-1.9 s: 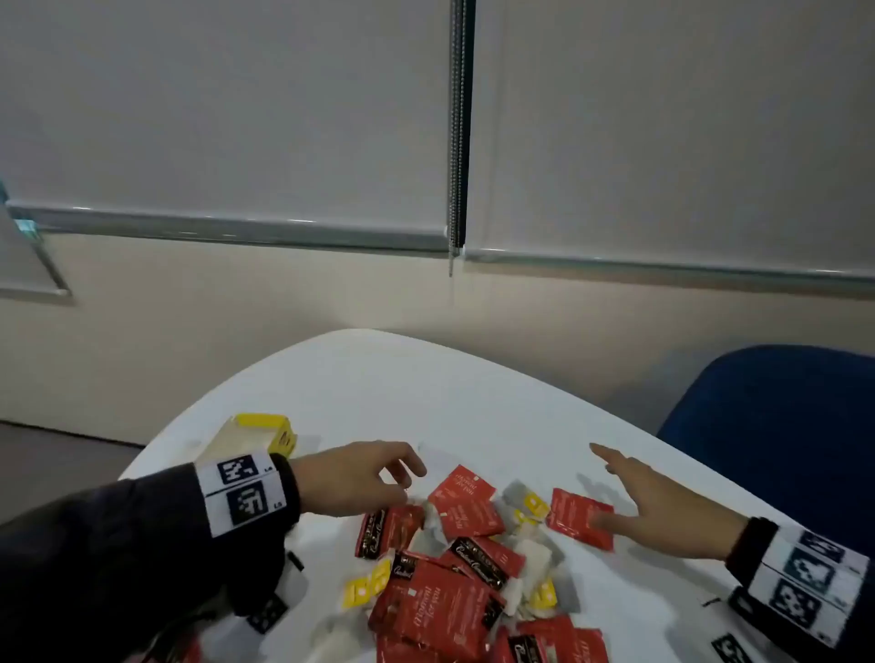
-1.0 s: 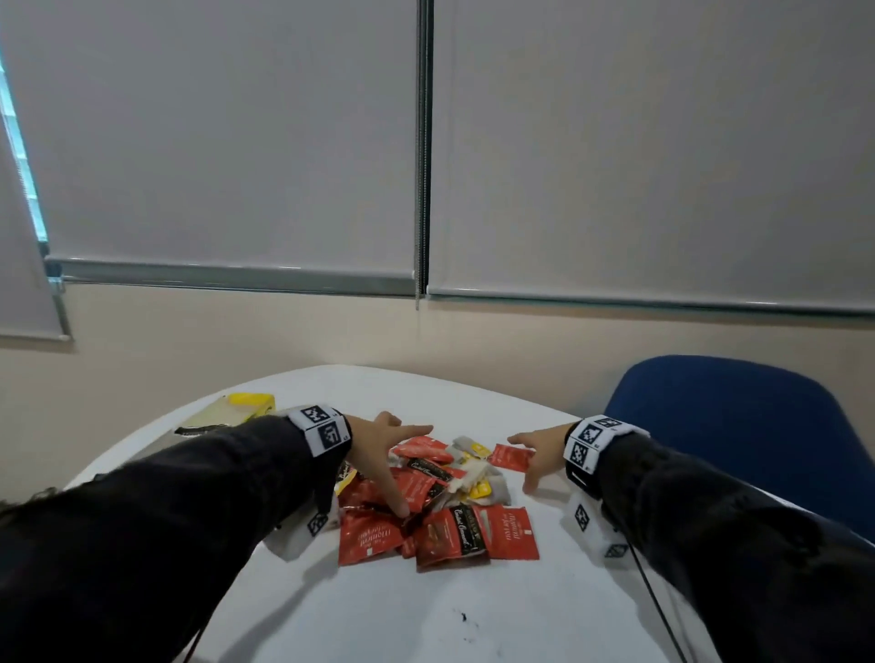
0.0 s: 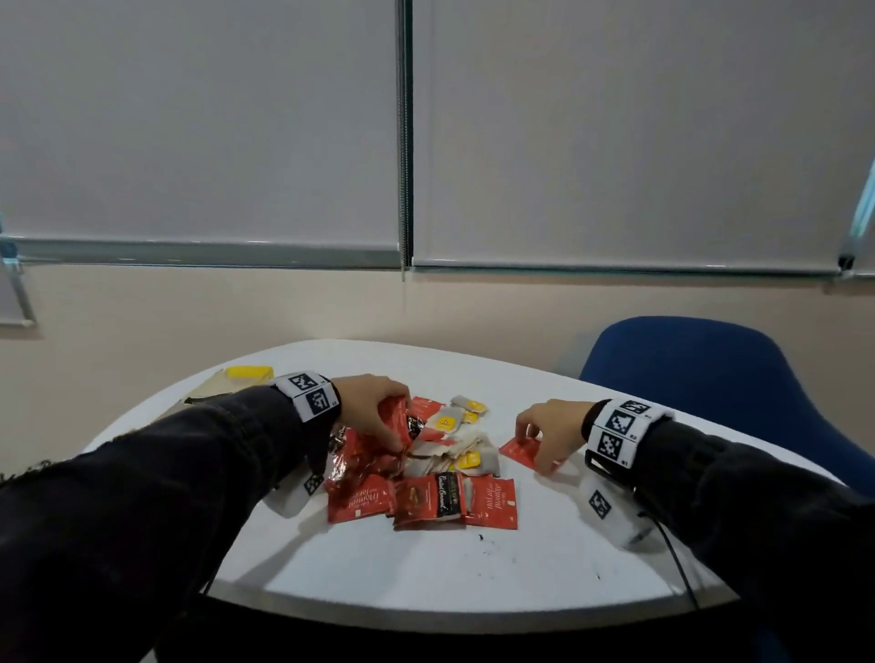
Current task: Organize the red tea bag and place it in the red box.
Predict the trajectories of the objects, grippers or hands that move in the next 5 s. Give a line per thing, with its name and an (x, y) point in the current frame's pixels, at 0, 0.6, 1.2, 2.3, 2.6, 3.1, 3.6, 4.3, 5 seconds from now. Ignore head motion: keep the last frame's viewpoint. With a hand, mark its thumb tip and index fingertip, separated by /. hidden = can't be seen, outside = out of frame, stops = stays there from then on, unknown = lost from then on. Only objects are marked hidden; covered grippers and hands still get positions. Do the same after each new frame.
red tea sachet: (524, 452) (545, 433) hidden hidden hidden hidden hidden hidden hidden
bunch of red tea sachets: (394, 422) (437, 392) (536, 426) stops
red tea sachet: hidden (411, 434) (411, 434) (418, 421) (495, 375) (522, 428) stops
red and black tea sachet: (360, 426) (360, 426) (360, 426) (357, 428) (342, 430) (426, 383) (536, 410) hidden hidden
red tea sachet: (424, 409) (424, 409) (424, 409) (424, 409) (424, 409) (424, 409) (422, 411) (425, 411) (505, 390)
left hand: (404, 448)/(409, 412) (439, 379)/(447, 343) (361, 419)/(370, 394) (349, 444)/(359, 413) (333, 441)/(343, 413) (415, 375)/(417, 363) (430, 400)/(427, 390) (411, 427)/(418, 426) (475, 405)/(492, 400)
right hand: (539, 468)/(518, 441) (458, 389)/(462, 362) (540, 405)/(539, 366) (426, 453)/(414, 411) (489, 409)/(493, 375) (454, 385)/(450, 356) (529, 422)/(515, 389) (539, 455)/(525, 427) (500, 394)/(504, 383)

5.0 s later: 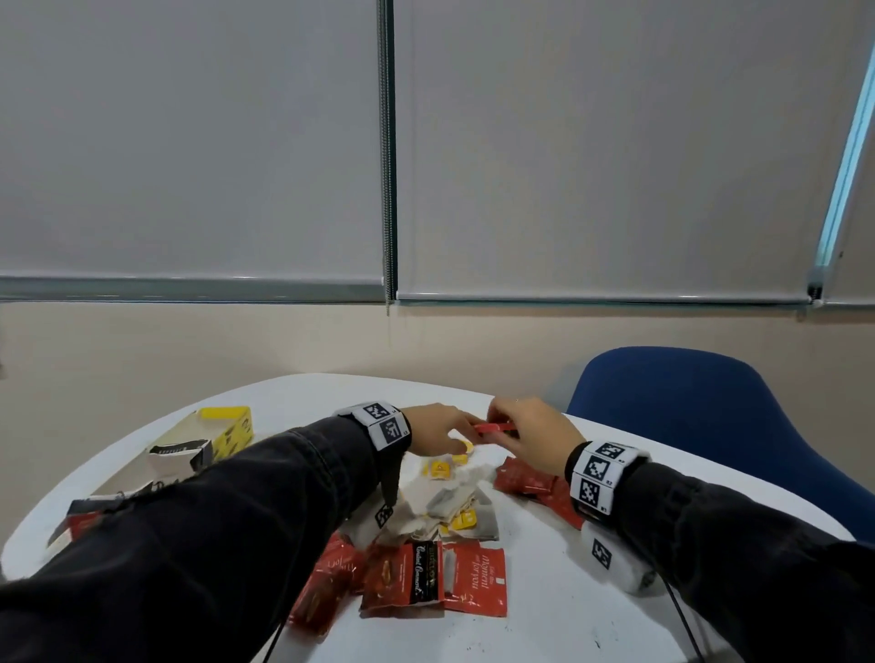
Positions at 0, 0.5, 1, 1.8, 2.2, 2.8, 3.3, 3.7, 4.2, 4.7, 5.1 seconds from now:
red tea sachet: (492, 428) (505, 472) (496, 466) hidden hidden hidden hidden hidden hidden hidden hidden
bunch of red and black tea sachets: (325, 585) (325, 585) (325, 585) (325, 585) (325, 585) (309, 582) (308, 527) (338, 514) (383, 482) (508, 412) (516, 470)
bunch of red and black tea sachets: (407, 575) (407, 575) (407, 575) (407, 575) (407, 575) (409, 566) (451, 483) (481, 440) (522, 462) (522, 462) hidden
pile of white tea bags with yellow tags: (444, 504) (444, 504) (444, 504) (394, 486) (376, 494) (391, 518) stops
left hand: (462, 446)/(479, 440) (431, 472)/(445, 464) (386, 494)/(404, 466) (389, 442)/(380, 415) (337, 503)/(338, 467) (320, 597)/(364, 517) (324, 517)/(350, 486) (352, 501)/(374, 473) (374, 453)/(401, 426) (416, 465)/(406, 466) (442, 548)/(391, 521)
right hand: (487, 434)/(490, 422) (499, 483)/(501, 468) (480, 473)/(480, 454) (486, 503)/(502, 493) (474, 483)/(494, 479) (415, 575)/(445, 526) (456, 495)/(453, 479) (486, 455)/(476, 433) (507, 433)/(516, 399) (514, 414)/(510, 396) (480, 470)/(472, 439)

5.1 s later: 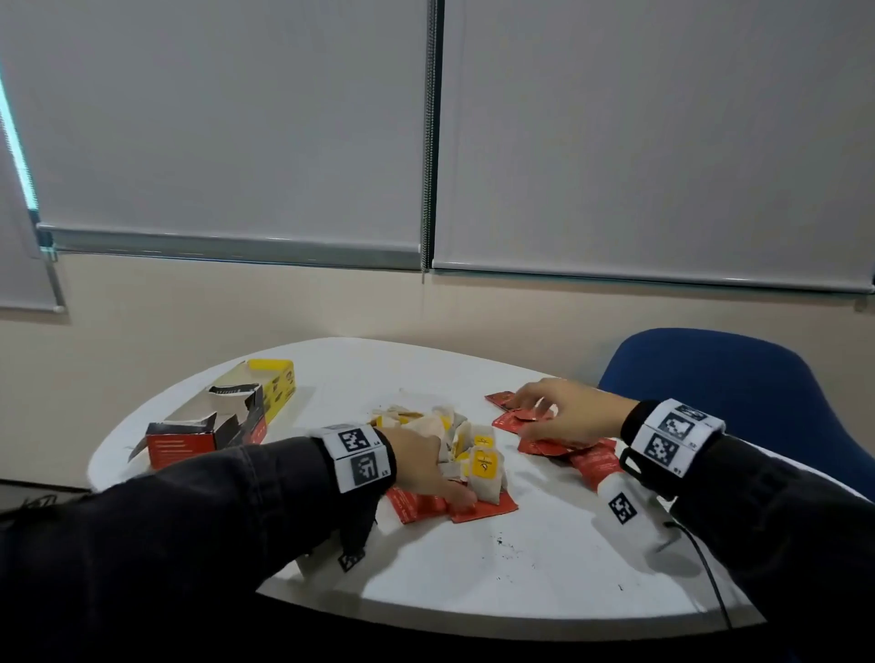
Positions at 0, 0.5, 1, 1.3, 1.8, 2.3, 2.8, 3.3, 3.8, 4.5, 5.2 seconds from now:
red cardboard tea box: (205, 428) (205, 428) (205, 428) (205, 428) (205, 428) (205, 428) (205, 428) (205, 428) (206, 479) (407, 446) (412, 447)
pair of red tea sachets: (448, 504) (438, 507) (402, 438) (430, 377) (566, 435) hidden hidden hidden hidden hidden hidden
pile of white tea bags with yellow tags: (444, 440) (444, 440) (450, 461) (424, 449) (424, 449) (428, 446) (418, 408) (412, 393) stops
left hand: (476, 497)/(426, 470) (449, 507)/(434, 448) (410, 420)/(403, 383) (418, 368)/(422, 338) (380, 487)/(343, 433) (432, 507)/(401, 440) (409, 444)/(400, 430) (335, 359)/(317, 371) (244, 463)/(233, 433) (380, 434)/(386, 433) (467, 407)/(461, 389)
right hand: (515, 431)/(507, 402) (485, 447)/(492, 448) (457, 472)/(470, 462) (430, 393)/(432, 354) (553, 425)/(580, 384) (457, 496)/(466, 473) (426, 445)/(441, 423) (470, 454)/(474, 397) (477, 465)/(482, 430) (483, 463)/(490, 442) (534, 412)/(548, 401)

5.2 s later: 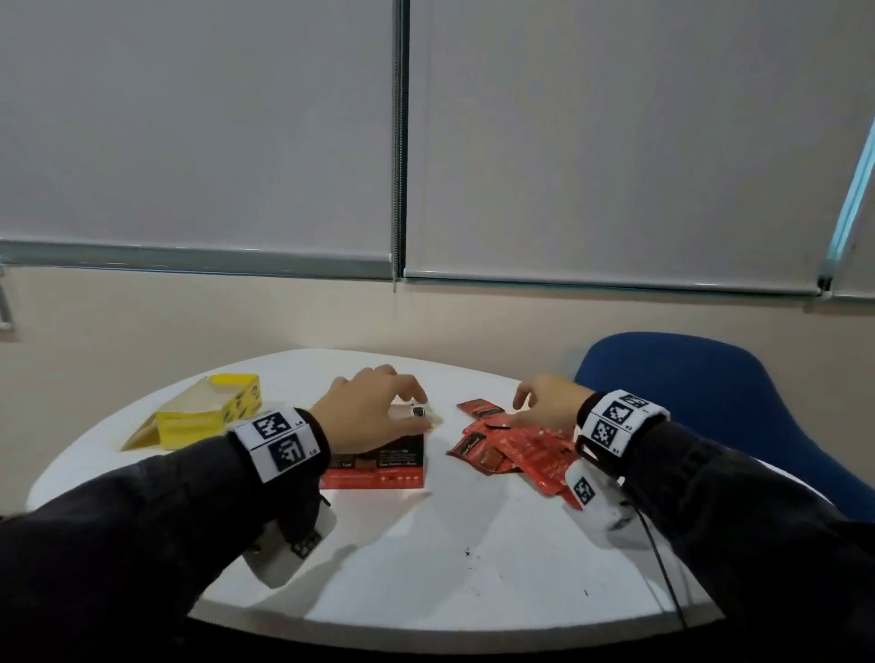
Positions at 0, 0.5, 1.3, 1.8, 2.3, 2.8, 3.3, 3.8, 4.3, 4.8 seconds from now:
red cardboard tea box: (376, 462) (358, 445) stops
stack of red tea sachets: (526, 447) (528, 440) (543, 378) (500, 383) (480, 400) (465, 397) (461, 395) (458, 399) (472, 405) (448, 392)
pair of red tea sachets: hidden hidden hidden hidden hidden (519, 453) (509, 423) (519, 374) (481, 392) (494, 387)
left hand: (433, 418)/(428, 400) (538, 399)/(540, 390) (508, 394)/(498, 380) (495, 397)/(501, 394) (481, 399)/(499, 397) (464, 394)/(480, 393) (462, 388)/(472, 388) (457, 374)/(479, 390) (441, 363)/(489, 383) (461, 395)/(479, 395)
right hand: (502, 420)/(517, 409) (531, 463)/(534, 425) (538, 373)/(538, 366) (505, 375)/(500, 372) (508, 398)/(478, 382) (510, 433)/(506, 414) (517, 432)/(518, 420) (525, 375)/(523, 374) (504, 398)/(488, 385) (510, 393)/(508, 385)

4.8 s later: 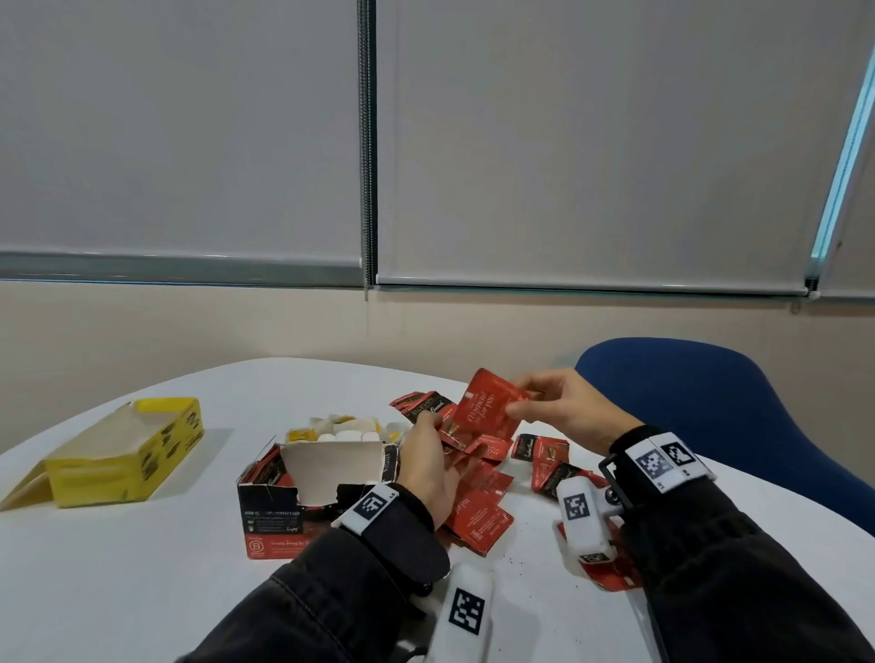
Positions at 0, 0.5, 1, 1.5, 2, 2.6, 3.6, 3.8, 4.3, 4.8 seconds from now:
red cardboard tea box: (312, 498) (312, 498) (312, 498) (312, 498) (312, 498) (312, 498) (312, 498) (312, 498) (312, 498) (330, 509)
stack of red tea sachets: (431, 414) (444, 417) (452, 418) (484, 432) (490, 432) (492, 433) (493, 414) (505, 391) (456, 399) (309, 412)
pair of red tea sachets: (487, 406) (492, 397) (472, 436) hidden hidden hidden hidden hidden hidden hidden
left hand: (447, 417)/(468, 416) (446, 389)/(472, 403) (463, 388)/(491, 408) (460, 390)/(516, 420) (457, 396)/(517, 421) (478, 392)/(518, 414) (494, 436)/(512, 429) (511, 406)/(530, 410) (348, 413)/(350, 386) (334, 491)/(322, 444)
right hand: (506, 413)/(503, 403) (498, 401)/(508, 395) (481, 444)/(465, 419) (489, 482)/(453, 398) (486, 482)/(458, 414) (482, 478)/(460, 412) (494, 419)/(481, 406) (495, 400)/(485, 392) (465, 397)/(458, 392) (356, 396)/(340, 390)

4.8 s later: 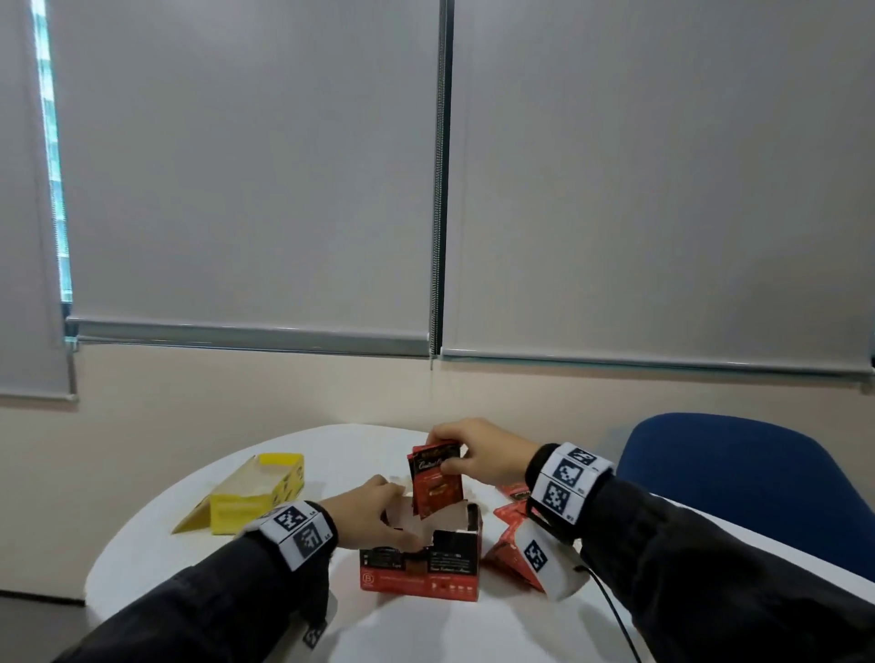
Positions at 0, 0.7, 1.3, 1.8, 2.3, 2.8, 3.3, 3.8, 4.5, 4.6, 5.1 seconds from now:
red cardboard tea box: (421, 555) (428, 569) (432, 567) (434, 570) (429, 563) (432, 555) (411, 551) (408, 537) stops
stack of red tea sachets: (436, 478) (408, 510) (411, 510) (410, 505) (399, 518) (391, 521) stops
bunch of red tea sachets: (536, 559) (536, 559) (536, 559) (536, 559) (536, 559) (536, 559) (536, 559) (536, 559) (561, 572) (567, 566) (542, 472)
bunch of red tea sachets: hidden hidden hidden hidden hidden hidden (648, 594) (651, 602) (639, 594) (635, 586) (581, 442)
left hand: (425, 540)/(411, 500) (433, 551)/(416, 497) (436, 547)/(416, 491) (421, 558)/(418, 493) (419, 547)/(411, 479) (431, 551)/(421, 471) (406, 549)/(395, 478) (421, 529)/(414, 457) (548, 594)/(557, 564) (566, 581)/(554, 561) (546, 461)/(554, 466)
right hand: (442, 463)/(429, 457) (417, 533)/(395, 518) (421, 515)/(409, 504) (411, 530)/(412, 512) (423, 539)/(420, 534) (446, 490)/(437, 502) (580, 512)/(579, 486) (637, 599)/(605, 527) (625, 586)/(608, 546) (620, 575)/(619, 552) (591, 431)/(584, 426)

